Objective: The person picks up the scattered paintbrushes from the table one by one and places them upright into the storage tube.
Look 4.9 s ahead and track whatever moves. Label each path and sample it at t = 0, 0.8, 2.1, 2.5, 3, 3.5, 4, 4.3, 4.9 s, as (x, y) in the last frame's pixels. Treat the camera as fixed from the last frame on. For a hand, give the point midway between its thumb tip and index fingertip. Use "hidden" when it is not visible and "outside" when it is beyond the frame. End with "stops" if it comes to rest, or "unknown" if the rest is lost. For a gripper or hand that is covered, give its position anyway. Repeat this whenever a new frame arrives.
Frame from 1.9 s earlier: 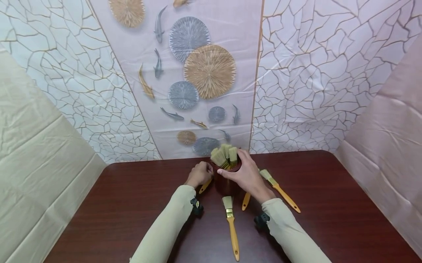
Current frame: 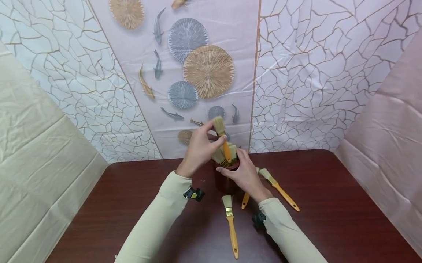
yellow-handled paintbrush: (224, 142) (229, 159) hidden hidden hidden hidden hidden hidden hidden
left hand: (229, 131) (234, 147) (220, 158) (229, 155) stops
right hand: (228, 156) (228, 156) (237, 150) (239, 150) (260, 148) (281, 177) (278, 185) (277, 187) (276, 178)

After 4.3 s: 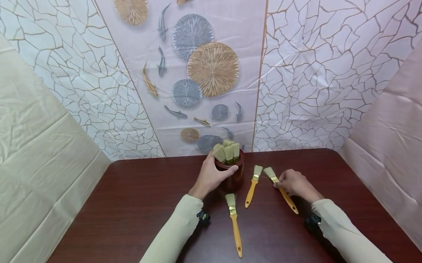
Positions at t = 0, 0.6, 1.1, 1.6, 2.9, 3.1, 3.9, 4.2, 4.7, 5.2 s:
yellow-handled paintbrush: (281, 189) (280, 183) (276, 155) (261, 133) (236, 158) (235, 162) hidden hidden hidden hidden
right hand: (281, 186) (280, 177) (278, 146) (264, 125) (238, 148) (240, 155) (256, 151) (263, 170) (259, 178) (256, 179)

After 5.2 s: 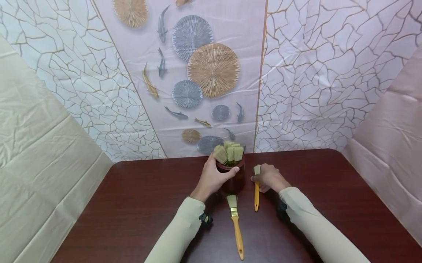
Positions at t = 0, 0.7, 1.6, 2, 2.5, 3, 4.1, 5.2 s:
yellow-handled paintbrush: (257, 187) (260, 173) (249, 138) (237, 142) (232, 156) (226, 162) hidden hidden
yellow-handled paintbrush: (236, 224) (236, 224) (236, 224) (236, 224) (236, 224) (236, 224) (236, 224) (248, 213)
right hand: (258, 180) (260, 163) (249, 128) (240, 132) (233, 146) (230, 161) (243, 204) (245, 198)

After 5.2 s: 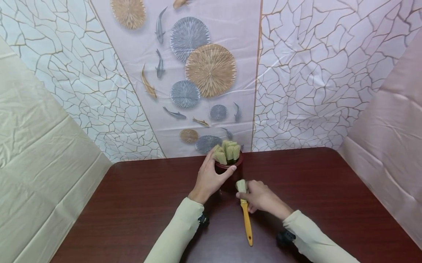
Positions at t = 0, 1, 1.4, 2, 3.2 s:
yellow-handled paintbrush: (245, 210) (245, 145) (234, 141) (230, 158) hidden
right hand: (243, 196) (243, 134) (236, 130) (232, 147) (241, 160)

